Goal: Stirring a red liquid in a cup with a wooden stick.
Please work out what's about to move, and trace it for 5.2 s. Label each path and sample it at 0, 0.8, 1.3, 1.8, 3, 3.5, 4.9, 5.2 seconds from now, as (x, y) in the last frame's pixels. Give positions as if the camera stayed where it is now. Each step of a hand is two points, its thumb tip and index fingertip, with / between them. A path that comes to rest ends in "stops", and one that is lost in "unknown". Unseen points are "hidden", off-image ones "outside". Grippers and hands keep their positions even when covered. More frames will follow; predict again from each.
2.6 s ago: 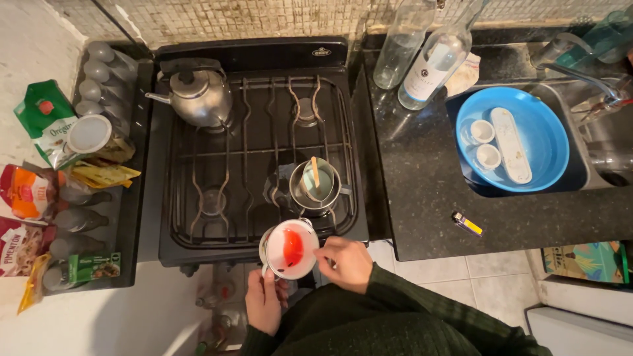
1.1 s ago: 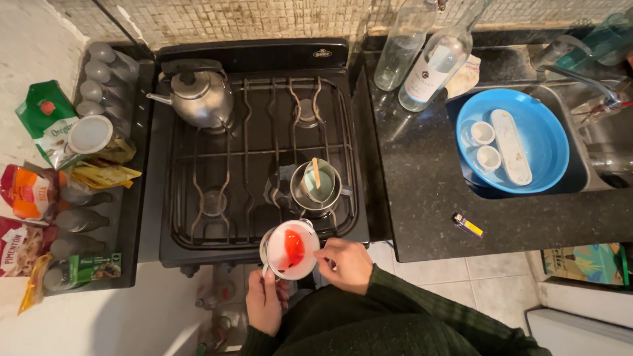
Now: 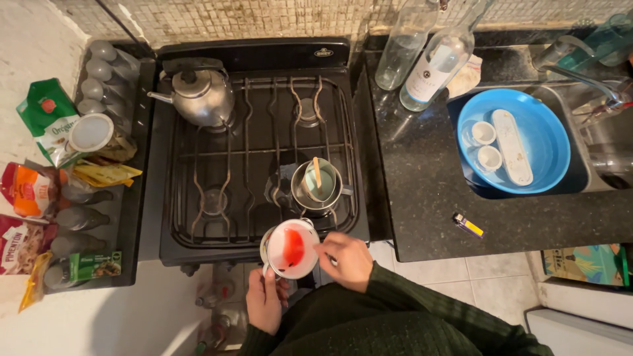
thin wooden stick: (307, 246) (306, 244) (307, 247) (308, 249) (298, 244) (293, 241) (302, 246) (303, 249)

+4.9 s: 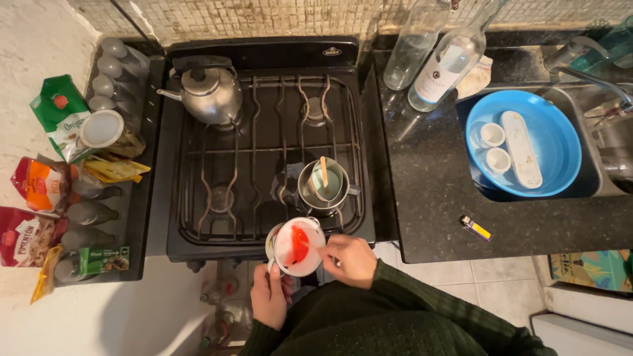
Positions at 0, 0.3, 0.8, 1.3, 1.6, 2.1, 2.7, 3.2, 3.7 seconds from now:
thin wooden stick: (309, 245) (310, 248) (313, 247) (313, 249) (309, 254) (304, 244) (304, 242) (302, 242) (286, 241)
right hand: (327, 259)/(320, 254) (328, 260)/(324, 258) (328, 257)/(326, 255) (327, 260)/(324, 257) (326, 263)/(322, 259) (327, 256)/(321, 248) (325, 254)/(319, 244) (312, 255)/(305, 246) (295, 249)/(287, 240)

